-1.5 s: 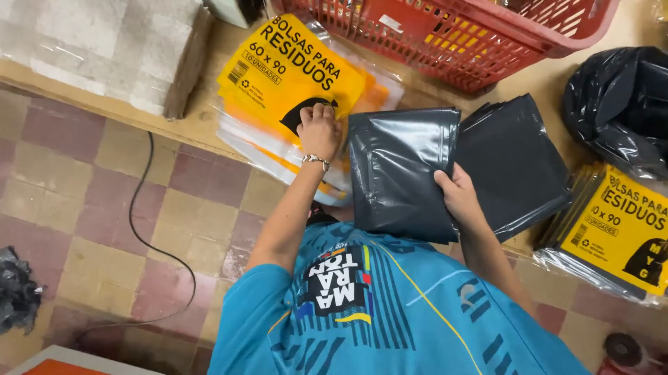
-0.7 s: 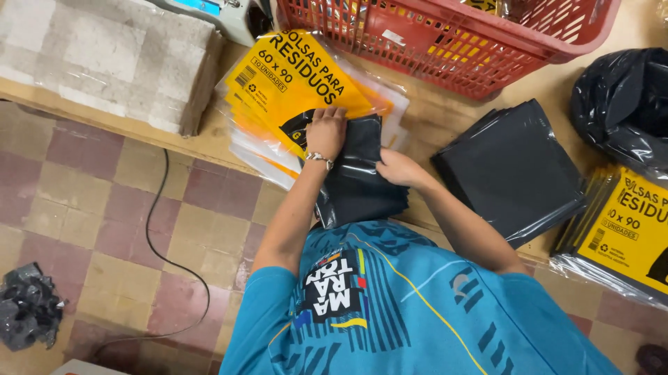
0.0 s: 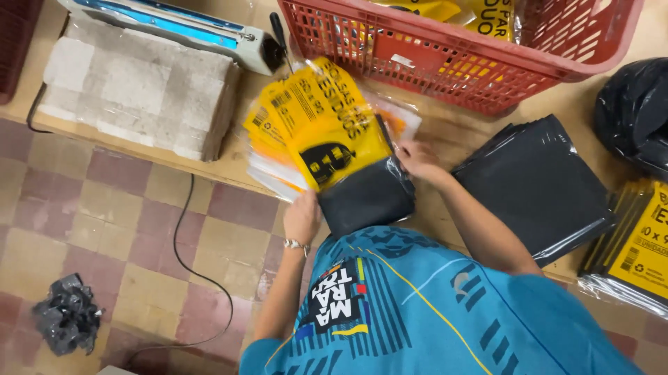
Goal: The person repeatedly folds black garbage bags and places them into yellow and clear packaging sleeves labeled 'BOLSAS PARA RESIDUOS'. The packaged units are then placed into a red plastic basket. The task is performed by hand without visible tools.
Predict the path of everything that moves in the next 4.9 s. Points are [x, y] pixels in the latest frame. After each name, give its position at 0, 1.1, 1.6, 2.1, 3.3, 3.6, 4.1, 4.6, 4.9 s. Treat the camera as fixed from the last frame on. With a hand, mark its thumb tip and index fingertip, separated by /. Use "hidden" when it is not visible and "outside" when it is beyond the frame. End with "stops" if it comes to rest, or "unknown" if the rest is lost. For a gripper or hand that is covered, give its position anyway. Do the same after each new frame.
yellow and clear packaging sleeve: [326, 127] [520, 32] [520, 32] hidden hidden hidden hidden hidden hidden
folded black garbage bag: [532, 191] [532, 191] [532, 202] [465, 204] [426, 192] [420, 191] [383, 193] [371, 185] [380, 198]
yellow and clear packaging sleeve: [266, 127] [266, 127] [266, 127] [266, 127] [314, 125] [314, 127] [315, 123] [319, 122] [358, 165]
right hand: [395, 152]/[397, 160] [474, 212]/[488, 195] [462, 216]/[464, 216] [497, 197]/[506, 198] [453, 181]/[451, 182] [446, 180]/[444, 181] [395, 180]/[392, 178] [391, 122]/[399, 119] [411, 177]/[415, 179]

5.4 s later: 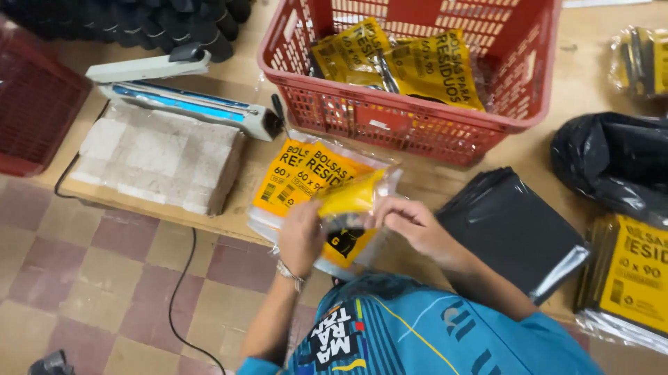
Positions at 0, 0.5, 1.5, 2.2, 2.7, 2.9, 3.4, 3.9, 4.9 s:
folded black garbage bag: [514, 231] [514, 231] [438, 238] [398, 232] [371, 237] [368, 239] [357, 226] [358, 225] [379, 144]
yellow and clear packaging sleeve: [329, 175] [329, 175] [329, 175] [323, 175] [318, 171] [316, 176] [310, 178] [309, 181] [365, 118]
right hand: [385, 219]/[377, 226] [462, 256]/[473, 232] [467, 225]/[466, 219] [431, 225]/[429, 225] [381, 222]/[380, 221] [369, 207]/[372, 199] [367, 169]/[374, 172] [367, 172]/[372, 174] [453, 211]/[441, 219]

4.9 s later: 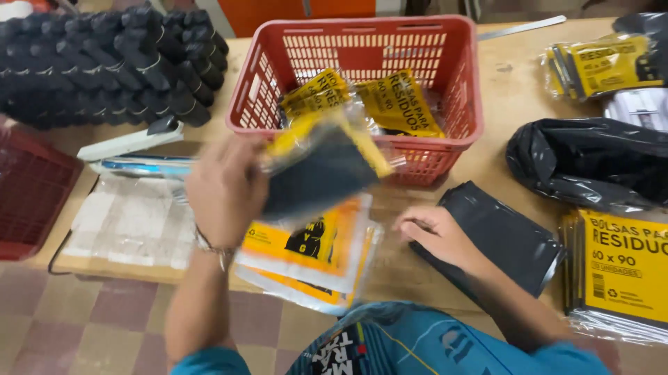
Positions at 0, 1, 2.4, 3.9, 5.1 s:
yellow and clear packaging sleeve: [318, 156] [382, 104] stops
folded black garbage bag: [496, 237] [439, 245] [389, 240] [369, 254] [356, 252]
yellow and clear packaging sleeve: [297, 231] [297, 231] [279, 222] [268, 217] [279, 219]
left hand: [261, 162]/[268, 146] [399, 234]/[390, 232] [321, 227]/[321, 226] [330, 229]/[318, 224] [303, 268]/[296, 267]
right hand: [400, 225]/[393, 235] [403, 274]/[402, 265] [406, 218]/[401, 214] [371, 226]/[374, 218] [347, 199]/[348, 201]

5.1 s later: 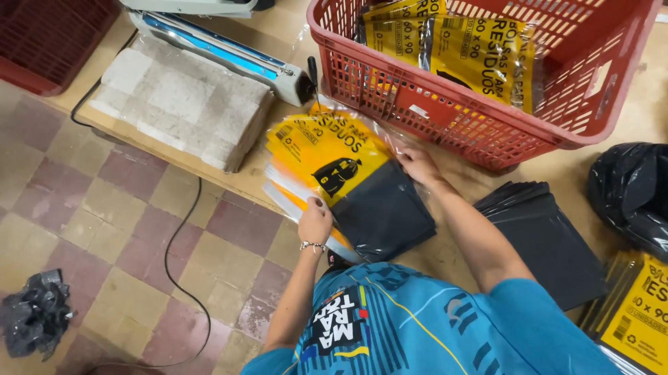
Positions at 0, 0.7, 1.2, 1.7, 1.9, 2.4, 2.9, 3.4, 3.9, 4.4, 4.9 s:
yellow and clear packaging sleeve: [329, 154] [373, 175] [502, 217] [549, 135] [571, 96] [571, 96] hidden hidden hidden hidden hidden
folded black garbage bag: [543, 242] [543, 242] [543, 242] [543, 242] [543, 242] [524, 251] [463, 238] [431, 223] [429, 225] [422, 224] [386, 226]
left hand: [329, 210]/[322, 206] [366, 246]/[340, 198] [393, 195]/[390, 176] outside [421, 104]/[414, 108] [462, 236]/[445, 219] [420, 205]/[418, 197] [369, 184]/[366, 185] [367, 190]/[367, 190] [377, 188]/[369, 184] [374, 184]/[373, 183]
right hand: [397, 155]/[395, 157] [393, 193]/[393, 206] [498, 223]/[460, 225] [472, 266]/[493, 249] [478, 268]/[492, 250] [454, 262]/[454, 260] [502, 232]/[503, 229] [470, 215]/[470, 208] [463, 215]/[460, 208] [453, 214]/[451, 209] [398, 202]/[405, 191]

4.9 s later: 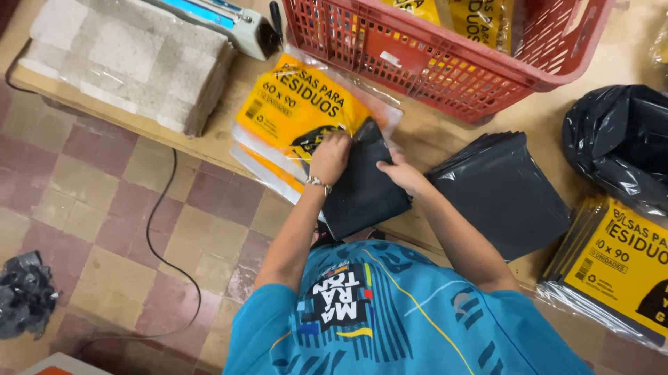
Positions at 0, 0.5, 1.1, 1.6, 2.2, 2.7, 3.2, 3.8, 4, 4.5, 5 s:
folded black garbage bag: [363, 185] [351, 177] [337, 204] [374, 162] hidden hidden hidden hidden hidden hidden hidden
yellow and clear packaging sleeve: [297, 109] [292, 107] [330, 161] [371, 130] [511, 11] [511, 11] hidden hidden hidden hidden hidden
folded black garbage bag: [503, 195] [503, 195] [503, 195] [503, 195] [503, 195] [489, 206] [438, 187] [405, 185] [406, 184] [393, 183] [357, 193]
yellow and clear packaging sleeve: hidden hidden [338, 111] [338, 111] [338, 111] [338, 111] [338, 111] [309, 118] [307, 109] stops
left hand: [349, 142]/[347, 140] [300, 173]/[287, 160] [300, 216]/[293, 197] [321, 127]/[340, 102] [508, 112]/[496, 102] [446, 181]/[437, 174] [373, 162]/[369, 152] [351, 157]/[341, 147] [343, 146]/[340, 144] [338, 148]/[334, 146] [342, 142]/[339, 138]
right hand: [375, 160]/[382, 149] [364, 110]/[365, 112] [384, 180]/[379, 187] [431, 192]/[417, 188] [445, 216]/[457, 206] [423, 226]/[427, 225] [476, 182]/[473, 175] [440, 179]/[439, 177] [442, 182]/[440, 177] [427, 180]/[426, 179] [371, 179]/[371, 175]

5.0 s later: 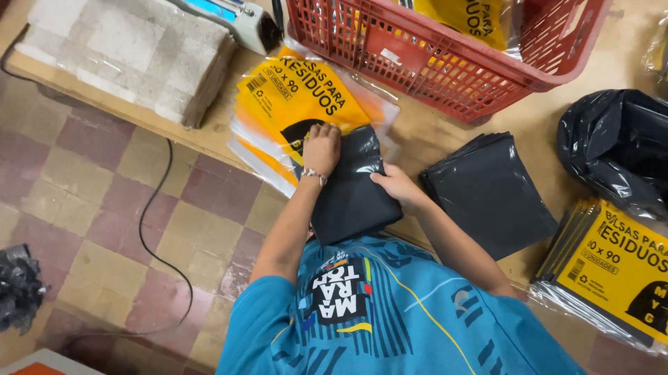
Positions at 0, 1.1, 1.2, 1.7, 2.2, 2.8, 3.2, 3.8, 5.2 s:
folded black garbage bag: [353, 187] [337, 191] [339, 183] [360, 96] hidden hidden hidden hidden hidden
yellow and clear packaging sleeve: [303, 104] [337, 144] [331, 148] [353, 72] outside outside outside hidden hidden
folded black garbage bag: [488, 196] [488, 196] [488, 196] [488, 196] [488, 196] [513, 203] [509, 200] [494, 209] [432, 191]
left hand: [339, 136]/[336, 133] [300, 202]/[294, 183] [308, 193]/[287, 159] [296, 43]/[323, 16] [424, 5]/[422, 3] [449, 181]/[429, 177] [449, 177]/[430, 172] [472, 187]/[477, 177] [365, 164]/[350, 150]
right hand: [367, 174]/[367, 169] [382, 173]/[377, 177] [373, 153]/[367, 154] [422, 171]/[424, 167] [445, 214]/[459, 200] [455, 210]/[457, 212] [455, 216]/[460, 215] [505, 210]/[542, 196] [465, 189]/[464, 188]

